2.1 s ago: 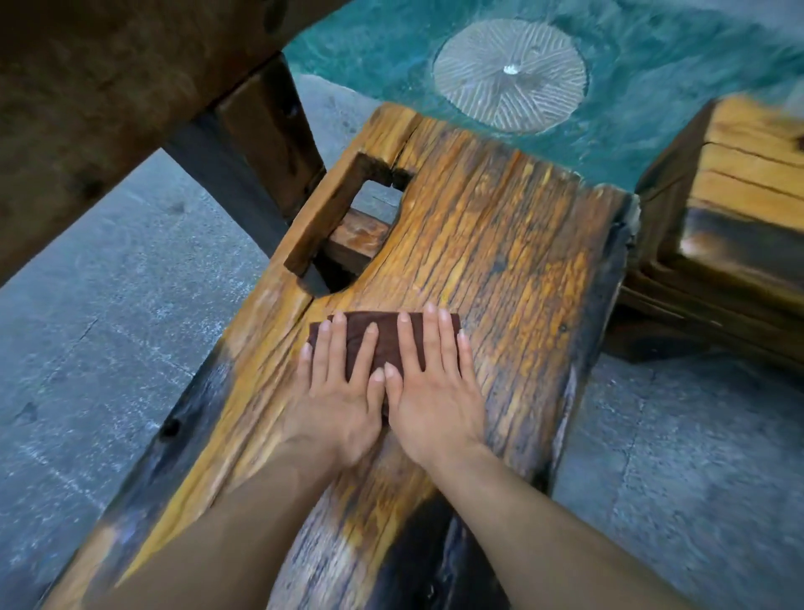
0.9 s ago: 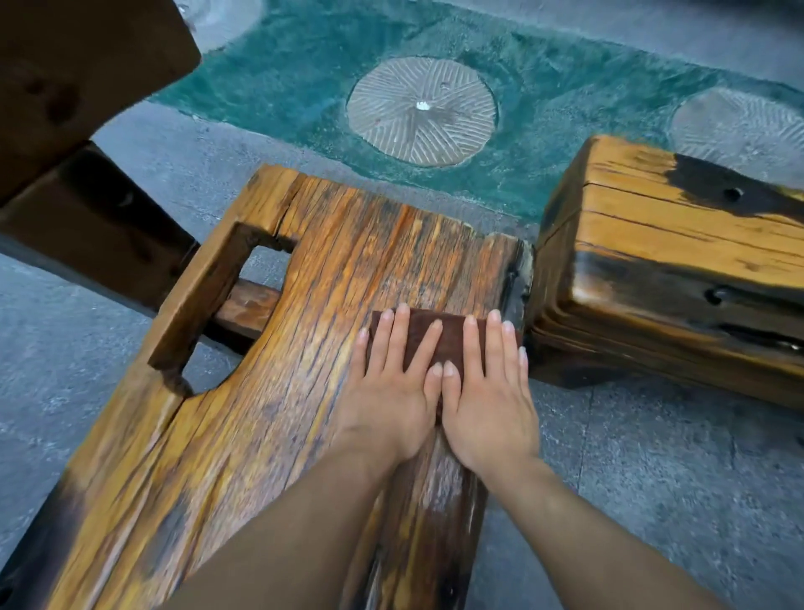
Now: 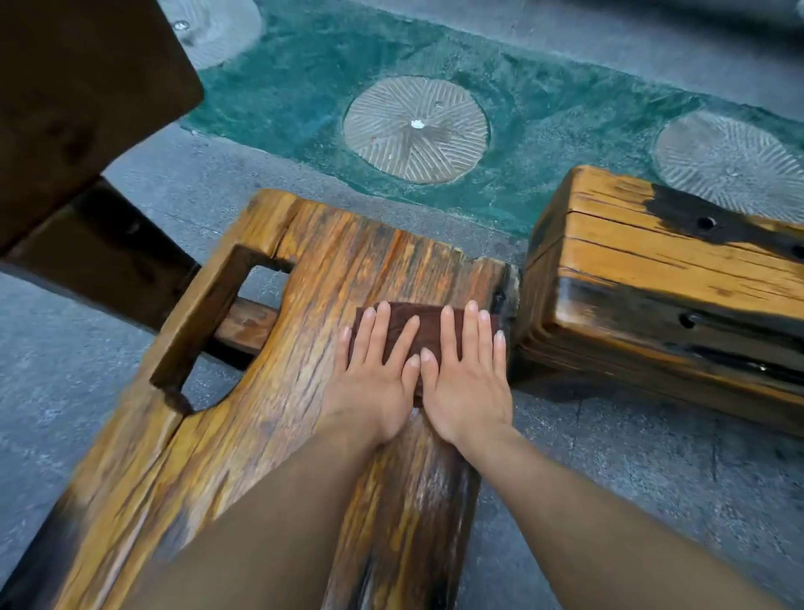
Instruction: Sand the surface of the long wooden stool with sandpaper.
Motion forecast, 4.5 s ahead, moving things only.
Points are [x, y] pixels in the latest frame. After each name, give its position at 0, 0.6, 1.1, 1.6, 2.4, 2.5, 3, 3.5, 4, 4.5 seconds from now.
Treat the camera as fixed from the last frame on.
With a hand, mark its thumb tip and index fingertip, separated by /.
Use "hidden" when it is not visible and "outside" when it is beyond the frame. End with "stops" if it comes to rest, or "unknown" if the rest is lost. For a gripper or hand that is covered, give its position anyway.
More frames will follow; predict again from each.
dark brown sandpaper sheet: [425, 340] [245, 551] [298, 444] [362, 270] [323, 218] [326, 230] [288, 378] [185, 455] [148, 433] [328, 410]
left hand: [411, 354]/[407, 311] [219, 582]/[226, 513] [288, 467]/[283, 416] [357, 284]/[343, 244] [314, 230]/[302, 200] [320, 244]/[303, 213] [278, 408]/[254, 364] [171, 486]/[162, 455] [142, 461]/[120, 420] [321, 427]/[315, 405]
right hand: [430, 348]/[456, 304] [252, 585]/[291, 520] [303, 458]/[326, 396] [373, 279]/[383, 235] [330, 224]/[337, 190] [333, 233]/[338, 196] [300, 388]/[309, 336] [193, 471]/[204, 411] [157, 440]/[162, 382] [344, 434]/[354, 387]

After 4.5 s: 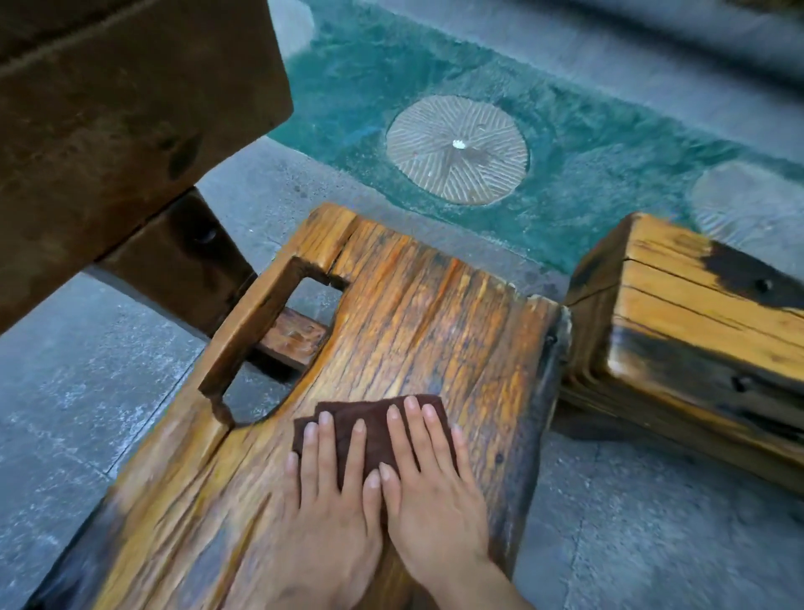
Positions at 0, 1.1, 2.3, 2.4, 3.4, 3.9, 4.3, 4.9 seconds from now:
dark brown sandpaper sheet: [373, 441] [582, 335] [727, 360] [726, 359] [690, 317] [692, 347] [802, 393] outside
left hand: [370, 462]/[357, 433] [578, 353]/[603, 344] [711, 362]/[718, 328] [717, 359]/[717, 329] [682, 301]/[706, 301] [685, 330]/[715, 331] [796, 376]/outside outside
right hand: [390, 470]/[399, 418] [597, 388]/[575, 363] [711, 374]/[774, 362] [707, 375]/[768, 365] [673, 310]/[704, 345] [680, 348]/[709, 386] [782, 395]/outside outside

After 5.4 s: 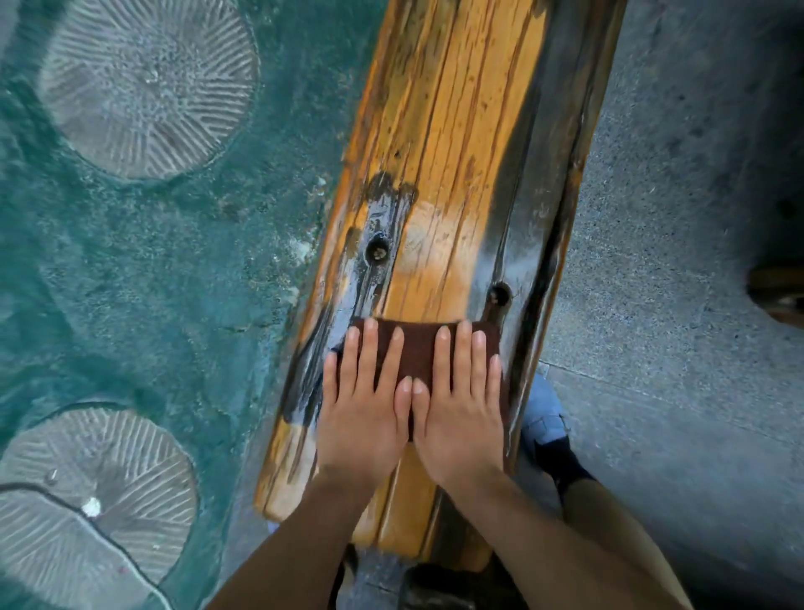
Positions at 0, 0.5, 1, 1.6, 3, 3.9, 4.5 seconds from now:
dark brown sandpaper sheet: [418, 362] [336, 484] [358, 415] [406, 246] [480, 212] [507, 94] [545, 15]
left hand: [401, 380]/[387, 331] [312, 500]/[301, 450] [336, 424]/[329, 379] [390, 253]/[376, 207] [462, 218]/[454, 190] [494, 92]/[492, 35] [533, 15]/outside
right hand: [425, 380]/[452, 332] [340, 496]/[370, 450] [360, 422]/[391, 382] [408, 255]/[437, 214] [485, 222]/[515, 193] [509, 114]/[549, 80] [550, 30]/outside

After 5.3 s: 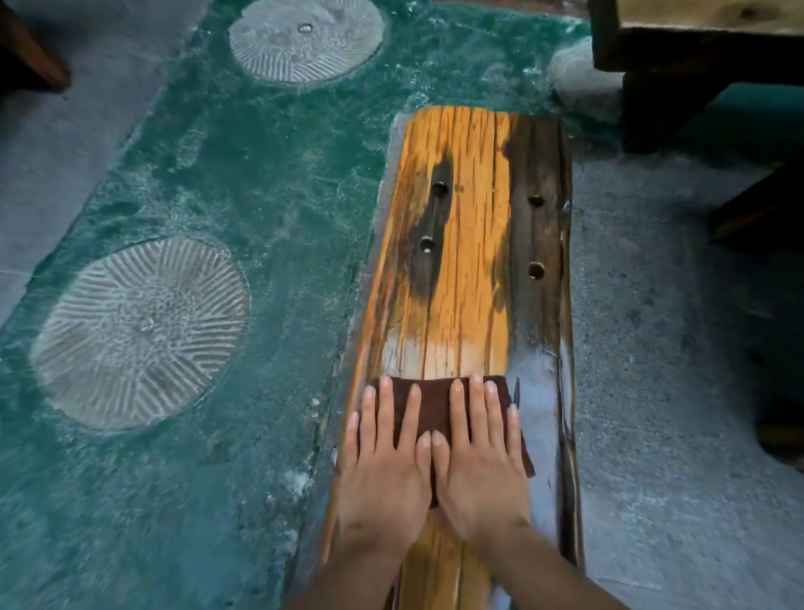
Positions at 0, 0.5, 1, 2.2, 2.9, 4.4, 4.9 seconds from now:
dark brown sandpaper sheet: [440, 421] [414, 402] [431, 318] [497, 273] [512, 320] [524, 126] [496, 170]
left hand: [423, 435]/[408, 388] [399, 412]/[384, 364] [420, 321]/[409, 280] [488, 281]/[472, 239] [500, 336]/[485, 306] [521, 126]/[515, 103] [486, 175]/[477, 144]
right hand: [442, 433]/[465, 385] [417, 412]/[442, 365] [438, 326]/[458, 287] [507, 283]/[523, 248] [518, 331]/[536, 293] [533, 130]/[546, 107] [504, 177]/[520, 153]

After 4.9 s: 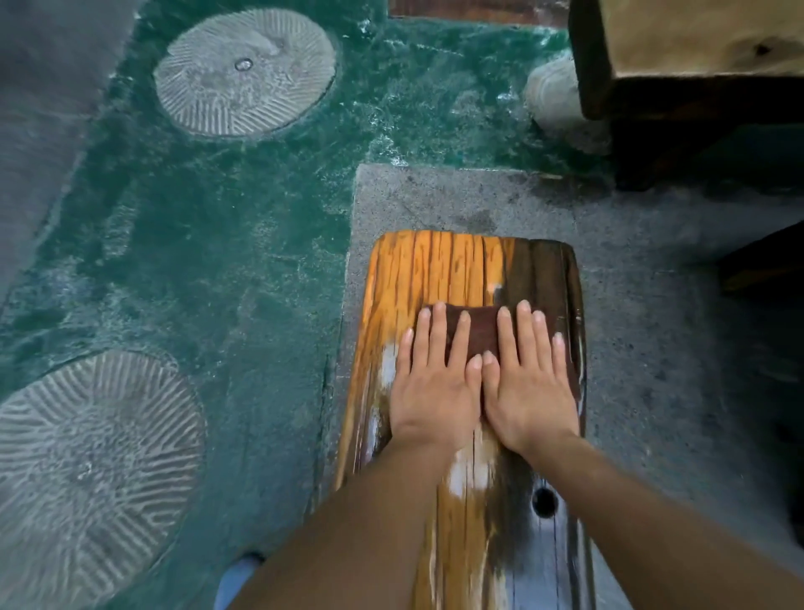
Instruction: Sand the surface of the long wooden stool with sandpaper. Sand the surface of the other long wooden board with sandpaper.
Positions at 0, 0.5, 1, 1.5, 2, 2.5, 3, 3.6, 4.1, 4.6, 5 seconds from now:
dark brown sandpaper sheet: [482, 342] [427, 526] [417, 488] [429, 333] [437, 246] [435, 234] outside hidden outside outside outside
left hand: [471, 352]/[455, 307] [406, 549]/[387, 487] [399, 504]/[386, 452] [416, 338]/[408, 293] [426, 251]/[422, 218] [423, 223]/[422, 222] outside unknown
right hand: [494, 355]/[512, 308] [429, 537]/[448, 472] [426, 493]/[443, 447] [436, 342]/[450, 295] [440, 253]/[452, 217] [438, 229]/[446, 227] outside unknown

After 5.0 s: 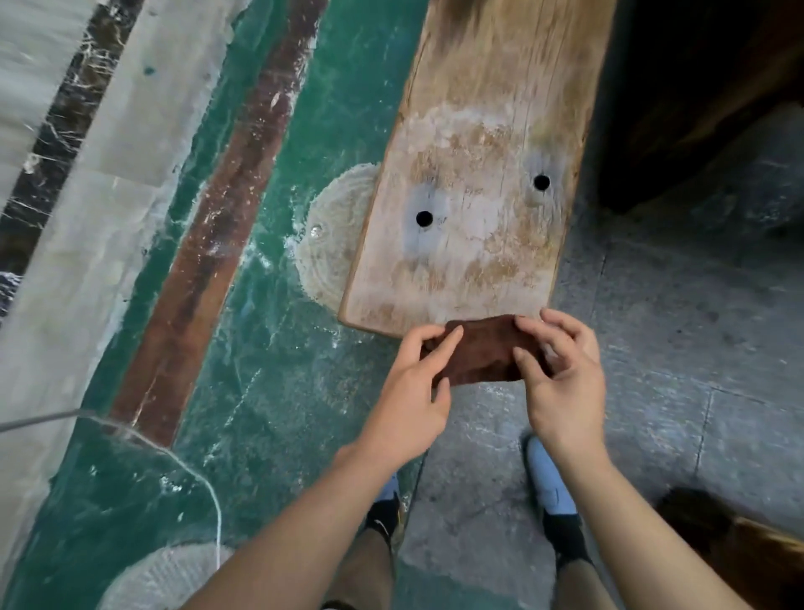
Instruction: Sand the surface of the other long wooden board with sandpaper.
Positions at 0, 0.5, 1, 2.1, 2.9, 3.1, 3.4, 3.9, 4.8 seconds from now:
dark brown sandpaper sheet: [484, 350] [490, 305] [487, 287] [542, 82] [462, 208] [438, 245] [410, 291] [410, 285] [449, 93]
left hand: [444, 377]/[461, 325] [487, 310]/[482, 265] [487, 290]/[491, 252] [547, 85]/[548, 51] [461, 215]/[457, 176] [437, 255]/[434, 224] [408, 300]/[405, 277] [408, 295]/[405, 270] [451, 101]/[447, 69]
right hand: [519, 350]/[516, 324] [507, 304]/[516, 278] [503, 286]/[520, 256] [562, 79]/[570, 53] [478, 213]/[490, 179] [454, 246]/[464, 214] [424, 295]/[434, 264] [424, 284]/[429, 256] [463, 94]/[466, 62]

